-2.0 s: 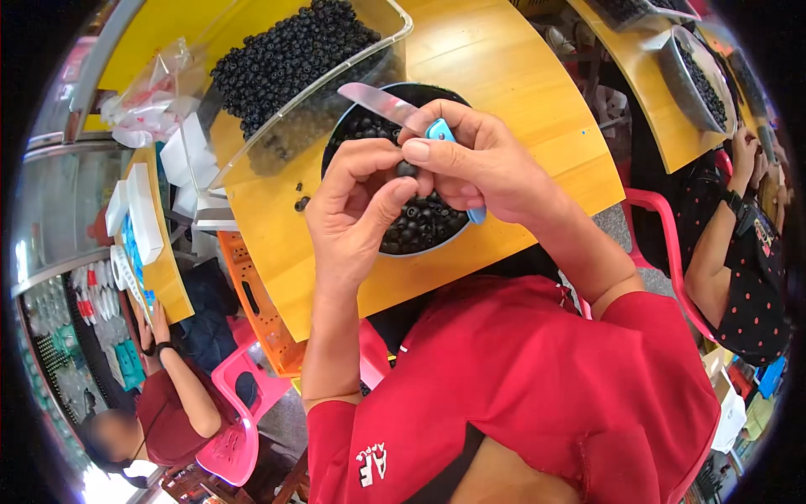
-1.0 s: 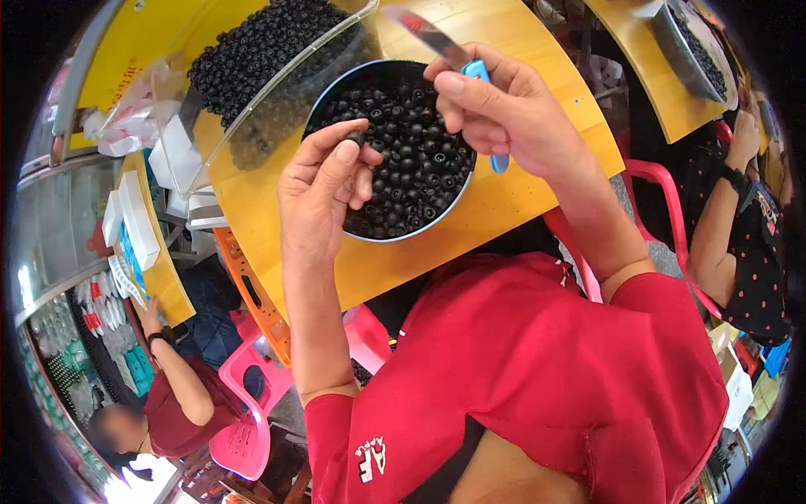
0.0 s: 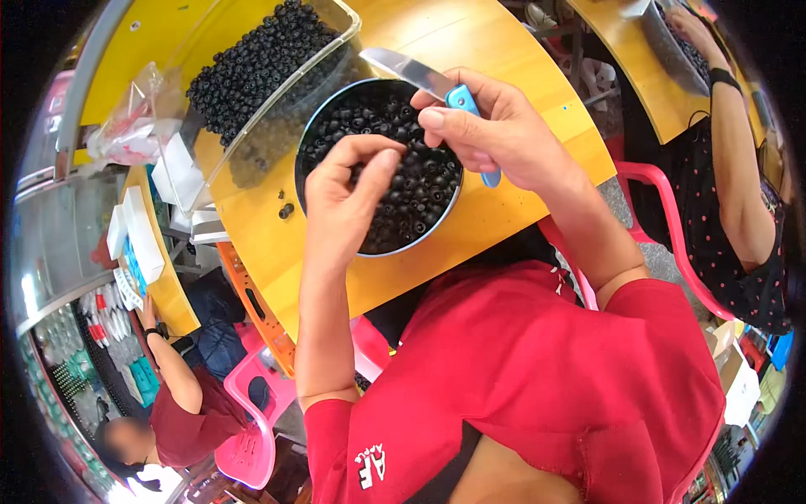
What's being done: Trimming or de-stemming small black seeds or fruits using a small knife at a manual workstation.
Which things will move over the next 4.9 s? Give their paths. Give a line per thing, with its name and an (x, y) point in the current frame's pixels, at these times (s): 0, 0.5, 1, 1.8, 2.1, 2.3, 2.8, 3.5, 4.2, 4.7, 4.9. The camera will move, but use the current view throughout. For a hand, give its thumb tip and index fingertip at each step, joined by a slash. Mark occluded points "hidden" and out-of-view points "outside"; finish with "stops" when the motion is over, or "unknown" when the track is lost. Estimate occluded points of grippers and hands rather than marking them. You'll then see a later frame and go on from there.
small knife with blue handle: (450, 92) (440, 90) (445, 92) (394, 115) (395, 105) (379, 130) (373, 131) (369, 134) (383, 120) (457, 65) (465, 69)
small round black fruit: hidden hidden (416, 152) (375, 160) (367, 151) (357, 149) (360, 155) (347, 152) (355, 156) (348, 160) hidden
left hand: (396, 155)/(397, 147) (421, 191)/(419, 172) (413, 167)/(404, 151) (394, 166)/(382, 150) (372, 164)/(368, 145) (355, 160)/(351, 145) (356, 164)/(347, 148) (337, 159)/(335, 142) (345, 165)/(355, 140) (328, 144)/(354, 129) (402, 143)/(400, 130)
right hand: (432, 114)/(420, 105) (418, 108)/(408, 103) (422, 114)/(421, 103) (383, 139)/(377, 132) (389, 129)/(368, 126) (391, 131)/(356, 113) (380, 138)/(354, 131) (369, 140)/(353, 141) (360, 141)/(355, 144) (440, 79)/(424, 85) (448, 81)/(431, 88)

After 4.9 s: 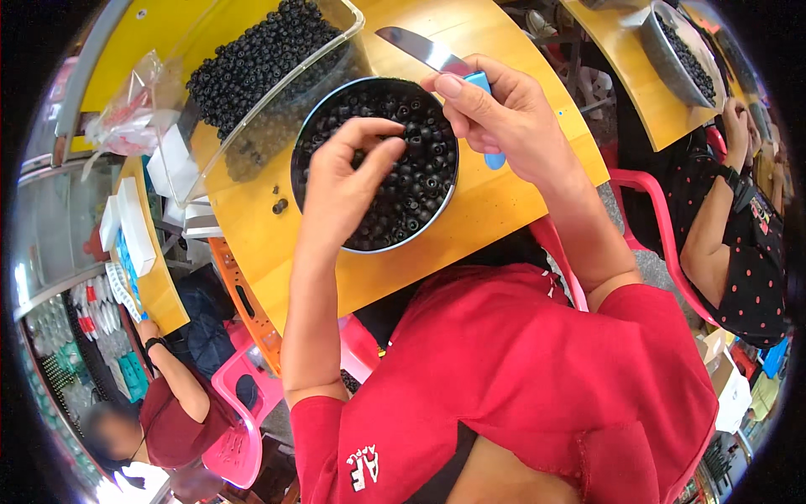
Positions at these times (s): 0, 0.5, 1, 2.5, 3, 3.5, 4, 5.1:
small knife with blue handle: (463, 71) (432, 97) (398, 112) (457, 68) (451, 88) (415, 104) (407, 108) (443, 78)
small round black fruit: hidden (399, 143) (374, 153) (323, 176) hidden hidden hidden hidden
small round black fruit: hidden hidden hidden hidden (401, 143) (387, 148) (375, 149) (338, 158)
left hand: (398, 142)/(397, 129) (406, 152)/(398, 132) (386, 161)/(370, 140) (312, 141)/(336, 147) (404, 153)/(389, 145) (394, 157)/(379, 137) (385, 157)/(367, 140) (312, 138)/(347, 144)
right hand: (446, 81)/(430, 88) (406, 117)/(403, 106) (382, 124)/(370, 129) (445, 77)/(421, 78) (433, 102)/(421, 100) (400, 122)/(390, 123) (390, 131)/(382, 127) (425, 93)/(405, 91)

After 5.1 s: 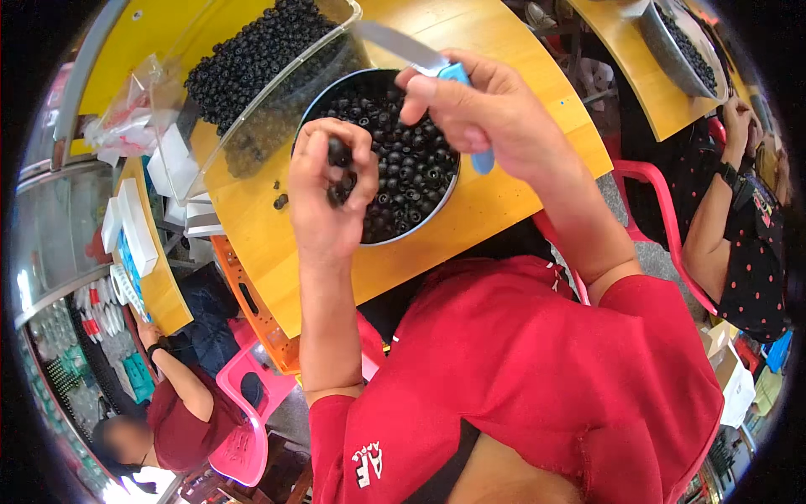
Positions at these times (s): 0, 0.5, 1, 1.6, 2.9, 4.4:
small knife with blue handle: (442, 68) (466, 76) (421, 96) (412, 101) (409, 90) (397, 100)
small round black fruit: hidden hidden (379, 141) (382, 135) (362, 132) (364, 138)
left hand: (311, 131)/(347, 137) (424, 163)/(420, 146) (398, 148)/(385, 126) (390, 147)/(383, 126) (366, 142)/(370, 122) (357, 149)/(364, 124)
right hand: (424, 83)/(404, 82) (450, 86)/(429, 85) (400, 116)/(390, 112) (388, 121)/(376, 112) (401, 99)/(371, 96) (373, 116)/(361, 120)

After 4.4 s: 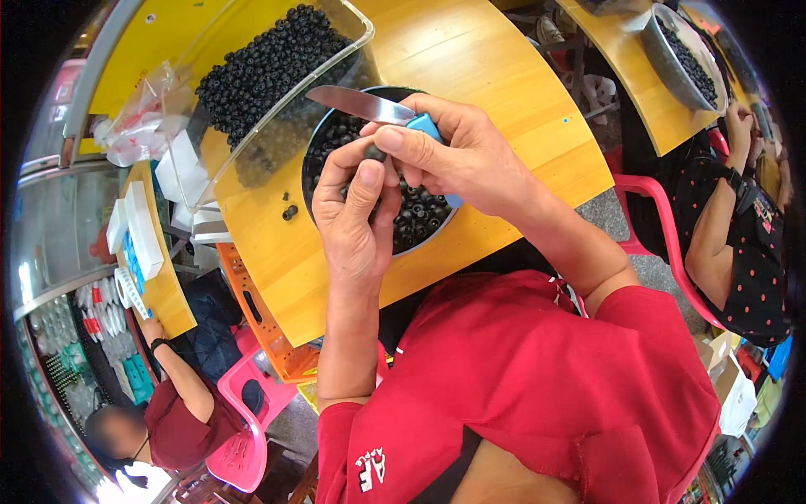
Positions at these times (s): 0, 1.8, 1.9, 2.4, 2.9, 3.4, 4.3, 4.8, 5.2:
small knife with blue handle: (408, 118) (414, 121) (414, 122) (413, 121) (415, 116) (441, 92) (434, 116) (420, 122) (415, 121)
small round black fruit: (375, 154) (370, 151) (369, 150) (375, 147) (376, 152) (330, 172) hidden hidden hidden
small round black fruit: hidden hidden hidden hidden hidden hidden (400, 160) (382, 159) (382, 160)
left hand: (369, 164)/(375, 140) (364, 161)/(364, 139) (362, 159)/(365, 139) (370, 156)/(368, 136) (375, 163)/(366, 132) (292, 159)/(337, 152) (398, 172)/(391, 153) (388, 170)/(377, 145) (399, 166)/(392, 143)
right hand: (385, 134)/(373, 137) (390, 150)/(381, 141) (390, 151)/(381, 141) (393, 143)/(389, 144) (392, 136)/(390, 141) (420, 105)/(408, 111) (411, 134)/(408, 134) (403, 139)/(391, 140) (390, 143)/(387, 135)

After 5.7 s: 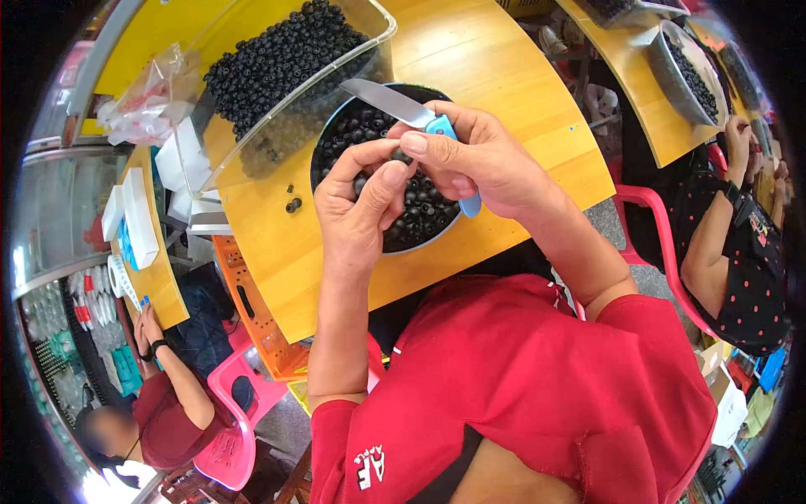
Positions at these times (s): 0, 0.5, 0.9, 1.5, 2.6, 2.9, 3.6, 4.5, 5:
small knife with blue handle: (428, 121) (417, 140) (414, 137) (435, 95) (431, 97) stops
left hand: (396, 165)/(397, 145) (384, 157)/(387, 145) (388, 167)/(388, 154) (222, 347)/(234, 346) (326, 374)/(329, 370) (324, 372)/(329, 369) (328, 370)/(328, 365) (263, 347)/(246, 344) (276, 332)/(256, 324)
right hand: (414, 135)/(399, 138) (420, 137)/(385, 120) (414, 140)/(385, 138) (442, 96)/(411, 91) (434, 94)/(403, 97) (432, 94)/(399, 102) (429, 94)/(398, 104) stops

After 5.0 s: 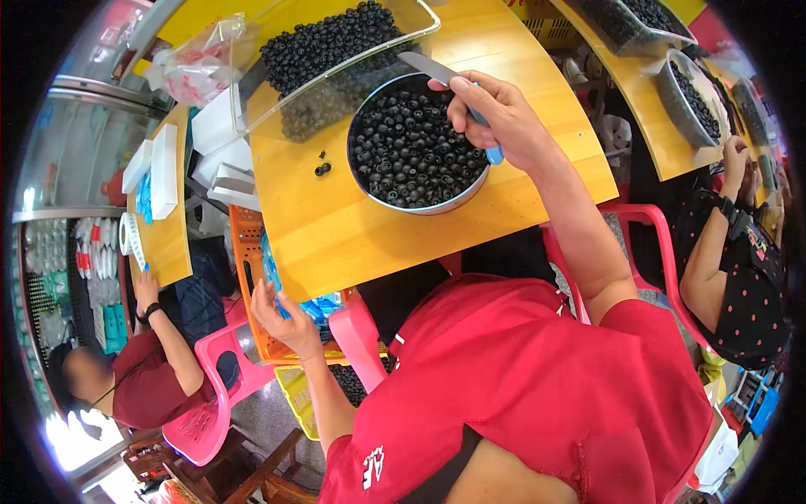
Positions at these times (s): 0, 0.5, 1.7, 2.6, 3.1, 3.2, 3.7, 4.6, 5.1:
small knife with blue handle: (461, 84) (463, 85) (462, 83) (537, 89) (520, 89) (517, 87) (499, 91) (439, 99) (443, 101)
left hand: (279, 293)/(261, 280) (288, 293)/(269, 280) (327, 267)/(306, 251) (394, 186)/(388, 184) (399, 162)/(406, 146) (415, 164)/(423, 148) (431, 143)/(432, 127) (427, 138)/(419, 111) (417, 142)/(408, 119)
right hand: (460, 80)/(434, 88) (463, 81)/(437, 87) (465, 82)/(441, 88) (546, 98)/(527, 83) (523, 96)/(504, 92) (523, 91)/(504, 89) (497, 95)/(483, 102) (424, 111)/(432, 120) (428, 110)/(439, 126)

